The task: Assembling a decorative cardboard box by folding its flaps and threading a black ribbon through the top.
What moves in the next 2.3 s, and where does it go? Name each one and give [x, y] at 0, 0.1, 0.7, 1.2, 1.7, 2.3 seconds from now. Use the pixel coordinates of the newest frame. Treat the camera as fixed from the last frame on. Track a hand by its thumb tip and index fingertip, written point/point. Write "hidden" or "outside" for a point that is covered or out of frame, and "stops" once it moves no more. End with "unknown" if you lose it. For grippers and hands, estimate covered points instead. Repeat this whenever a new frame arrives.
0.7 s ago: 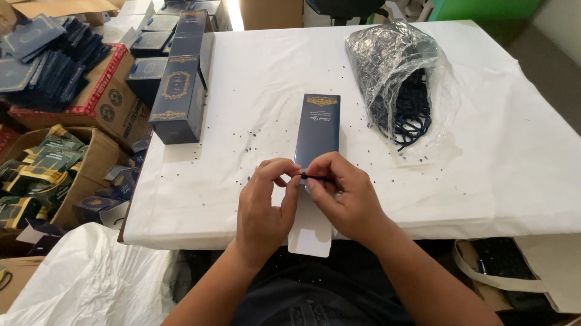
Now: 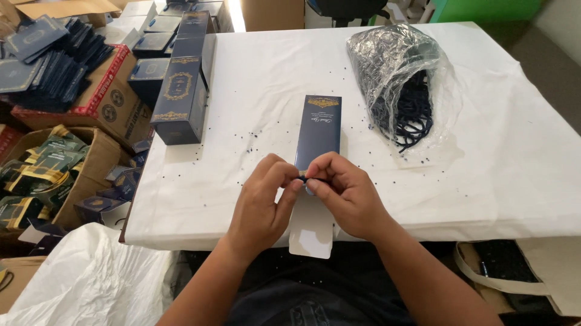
left hand: [296, 180]/[299, 180] [294, 181]/[302, 188] [289, 177]/[294, 193] [290, 178]/[300, 195] [290, 175]/[301, 185] [303, 187]/[301, 181]

